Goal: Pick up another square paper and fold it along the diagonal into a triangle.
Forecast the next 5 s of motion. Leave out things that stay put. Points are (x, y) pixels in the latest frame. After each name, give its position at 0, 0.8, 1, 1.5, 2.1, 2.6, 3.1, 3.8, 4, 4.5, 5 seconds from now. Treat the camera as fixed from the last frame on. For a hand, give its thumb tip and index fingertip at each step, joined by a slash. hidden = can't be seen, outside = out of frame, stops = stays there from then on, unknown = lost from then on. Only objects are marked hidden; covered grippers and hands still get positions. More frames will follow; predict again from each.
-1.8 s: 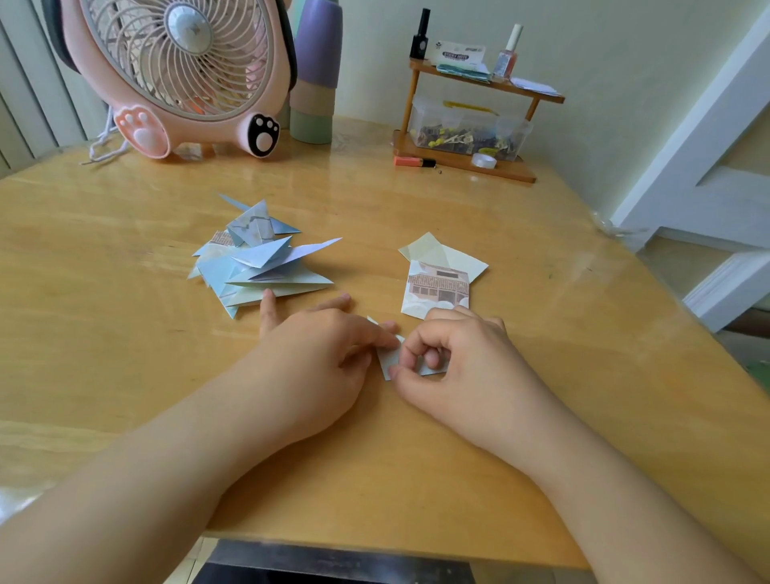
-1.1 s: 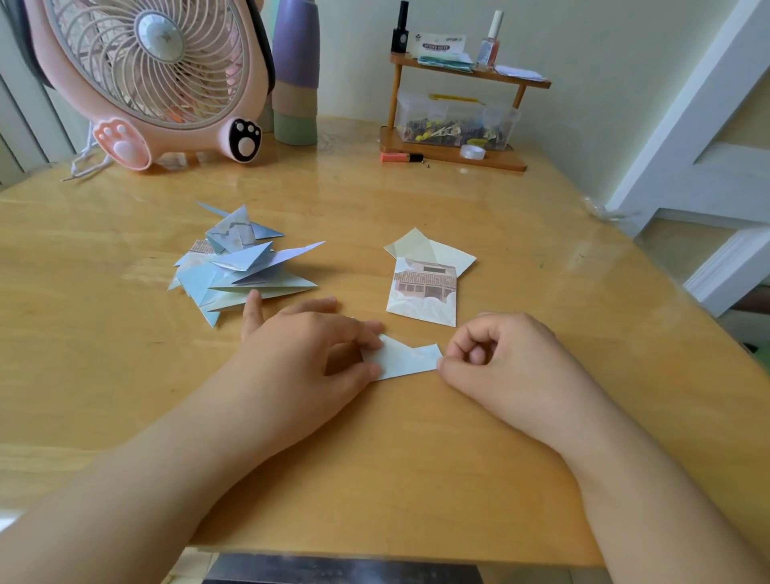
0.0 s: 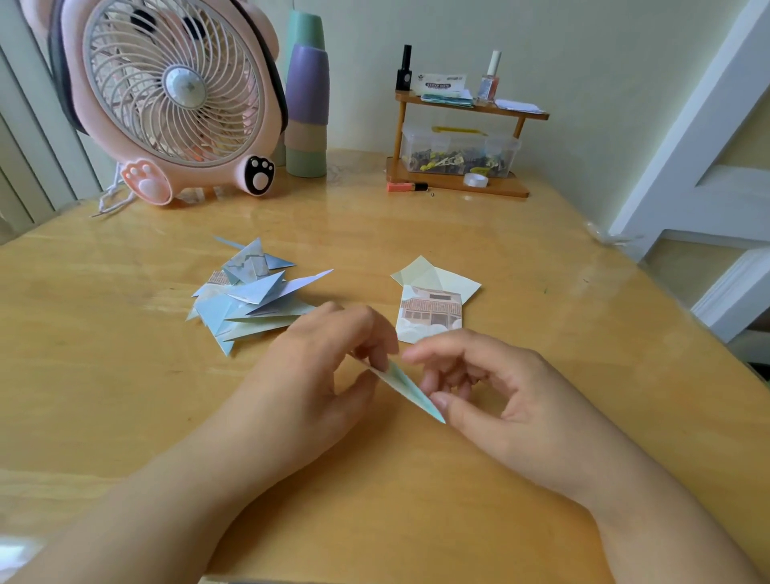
pale blue folded paper: (407, 388) (411, 316) (403, 320) (402, 311) (405, 314) (405, 320) (405, 321) (405, 326) (405, 327) (403, 324) (398, 364)
left hand: (369, 372)/(398, 355) (385, 346)/(417, 322) (398, 363)/(411, 327) (401, 376)/(414, 324) (418, 381)/(423, 323) (411, 384)/(423, 323) (410, 385)/(425, 324) (411, 387)/(417, 322) (418, 384)/(417, 323) (410, 386)/(411, 315) (378, 377)/(374, 366)
right hand: (433, 398)/(394, 356) (422, 386)/(398, 367) (415, 387)/(391, 366) (411, 376)/(416, 365) (403, 363)/(421, 363) (407, 360)/(425, 362) (409, 357)/(425, 361) (405, 363)/(421, 366) (405, 361)/(420, 366) (396, 370)/(417, 363) (398, 388)/(415, 373)

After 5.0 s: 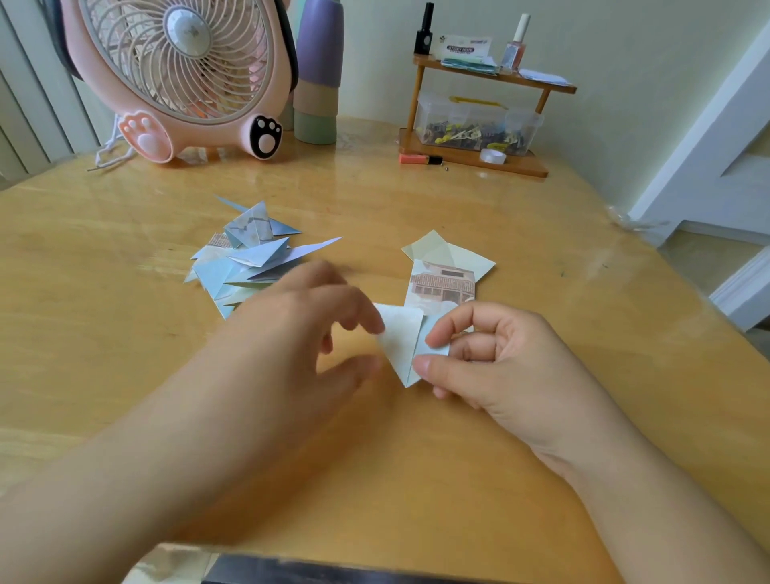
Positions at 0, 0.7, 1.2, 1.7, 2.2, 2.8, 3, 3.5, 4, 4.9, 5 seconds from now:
pale blue folded paper: (409, 338) (400, 354) (399, 353) (399, 353) (398, 353) (396, 353) (398, 355) (397, 352) (402, 355) (403, 362) (401, 364)
left hand: (389, 351)/(384, 339) (417, 471)/(405, 415) (402, 469)/(396, 410) (412, 469)/(396, 417) (389, 472)/(390, 418) (392, 469)/(390, 421) (393, 470)/(393, 417) (409, 466)/(395, 412) (390, 467)/(395, 412) (392, 456)/(394, 419) (391, 456)/(392, 422)
right hand: (408, 364)/(427, 349) (410, 382)/(427, 392) (411, 379)/(425, 393) (420, 385)/(440, 389) (414, 388)/(431, 385) (403, 395)/(428, 405) (422, 386)/(437, 391) (412, 390)/(430, 395) (442, 381)/(457, 385) (384, 387)/(381, 352) (385, 393)/(394, 358)

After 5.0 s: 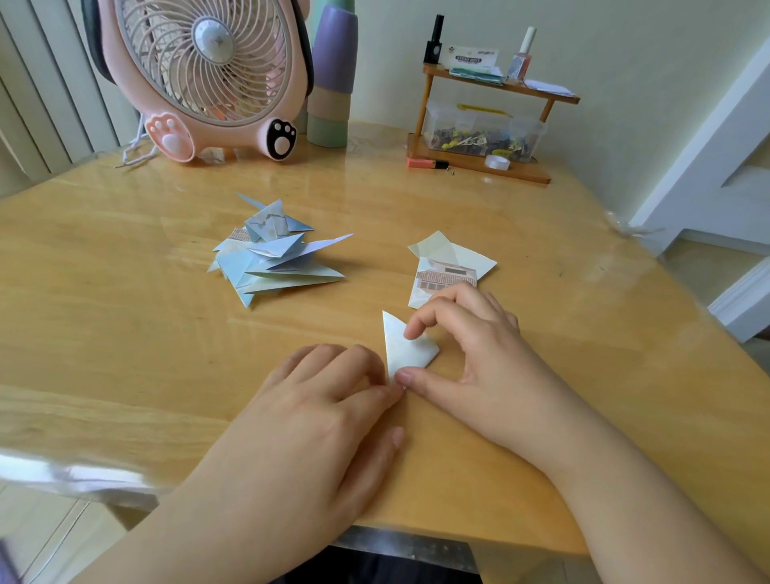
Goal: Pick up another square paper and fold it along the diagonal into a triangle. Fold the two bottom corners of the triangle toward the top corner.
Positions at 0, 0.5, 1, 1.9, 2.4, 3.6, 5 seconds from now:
pale blue folded paper: (407, 348) (401, 347) (403, 337) (321, 346) (345, 337) (333, 341) hidden
left hand: (396, 428)/(397, 401) (388, 424)/(395, 414) (404, 401)/(393, 384) (339, 378)/(359, 331) (344, 374)/(344, 341) (345, 394)/(350, 313) (364, 259)/(371, 247)
right hand: (391, 375)/(400, 343) (429, 342)/(437, 351) (434, 335)/(410, 320) (338, 358)/(344, 364) (396, 317)/(394, 325) (362, 350)/(369, 337) (422, 292)/(446, 247)

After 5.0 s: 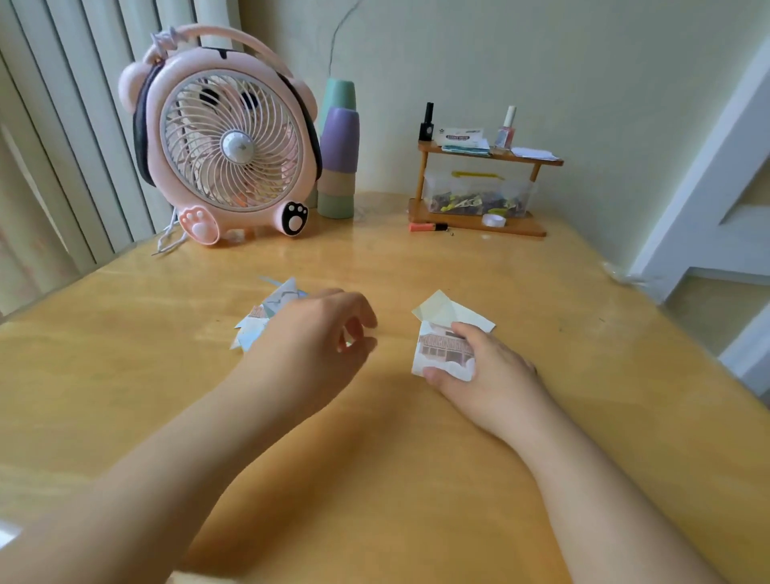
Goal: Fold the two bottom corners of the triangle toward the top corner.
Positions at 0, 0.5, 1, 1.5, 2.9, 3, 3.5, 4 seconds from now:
paper with brown building print: (443, 350) (415, 354) (419, 348) (406, 329) (412, 292) (414, 291) (413, 293) (415, 317)
left hand: (369, 334)/(375, 322) (411, 339)/(409, 309) (410, 350)/(405, 276) (370, 309)/(372, 286) (391, 313)/(407, 288) (394, 316)/(408, 290) (417, 322)/(388, 324) (424, 341)/(393, 276)
right hand: (425, 359)/(445, 313) (421, 364)/(416, 320) (440, 336)/(439, 322) (442, 340)/(449, 277) (458, 336)/(449, 311) (457, 334)/(448, 311) (459, 314)/(457, 321) (459, 318)/(471, 329)

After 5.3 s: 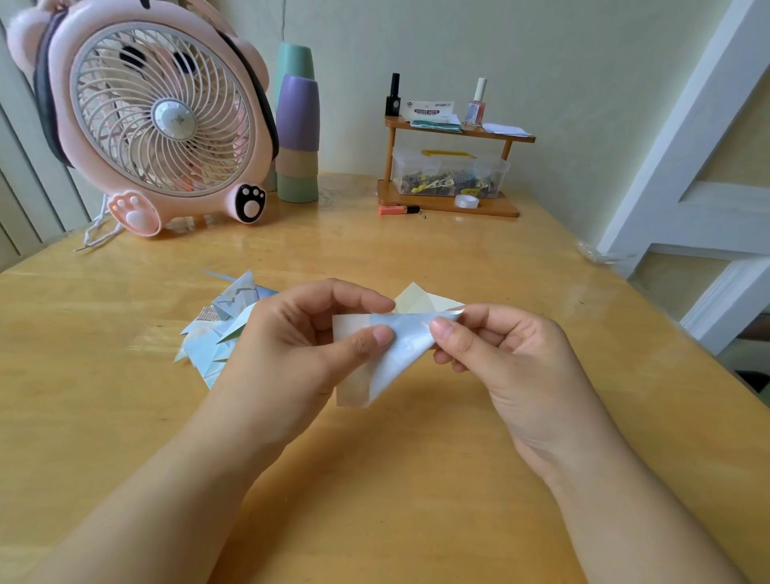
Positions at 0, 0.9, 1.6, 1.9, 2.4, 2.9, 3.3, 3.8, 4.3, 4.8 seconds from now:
paper with brown building print: (385, 349) (391, 355) (391, 354) (386, 351) (388, 361) (386, 361) (384, 363) (385, 363) (385, 365) (374, 418)
left hand: (397, 335)/(402, 312) (399, 336)/(407, 315) (398, 336)/(407, 313) (400, 335)/(402, 313) (397, 340)/(403, 320) (395, 340)/(403, 318) (396, 341)/(401, 324) (397, 342)/(402, 327) (398, 343)/(401, 329) (384, 387)/(392, 375)
right hand: (435, 326)/(428, 334) (421, 330)/(438, 340) (455, 314)/(440, 330) (470, 294)/(434, 319) (434, 326)/(440, 362) (419, 324)/(441, 359) (429, 339)/(432, 368) (434, 324)/(443, 343) (429, 323)/(439, 343) (403, 368)/(424, 393)

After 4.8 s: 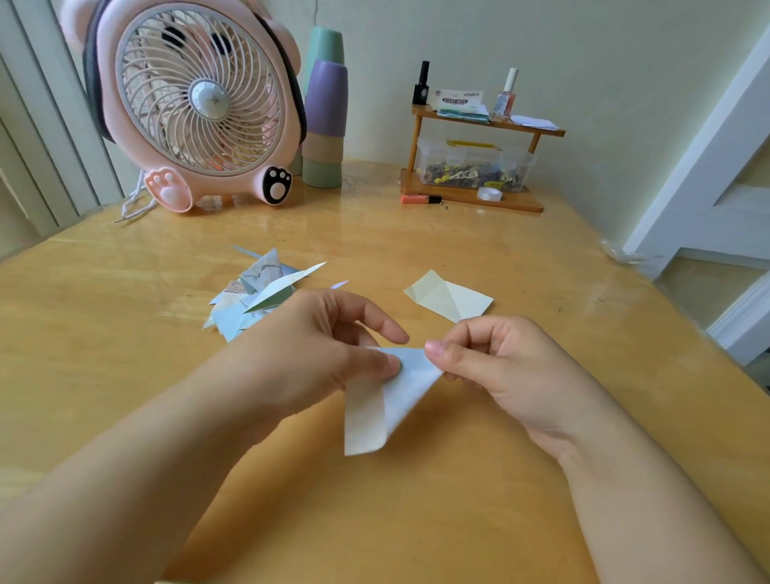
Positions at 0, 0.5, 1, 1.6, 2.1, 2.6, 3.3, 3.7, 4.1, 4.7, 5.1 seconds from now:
paper with brown building print: (387, 391) (382, 439) (371, 454) (369, 447) (370, 448) (360, 459) (368, 458) (372, 454) (370, 457) (355, 465) (371, 449)
left hand: (399, 363)/(407, 352) (355, 408)/(380, 396) (365, 439)/(365, 453) (332, 463)/(368, 450) (327, 463)/(366, 447) (332, 460)/(367, 445) (329, 459)/(367, 444) (330, 457)/(369, 444) (332, 455)/(369, 440) (330, 465)/(368, 450) (370, 495)/(370, 449)
right hand: (418, 347)/(437, 371) (376, 404)/(409, 413) (377, 408)/(404, 399) (404, 398)/(422, 407) (388, 410)/(407, 422) (365, 456)/(385, 466) (383, 426)/(398, 442) (406, 395)/(423, 410) (391, 415)/(408, 428) (345, 512)/(369, 522) (400, 395)/(408, 396)

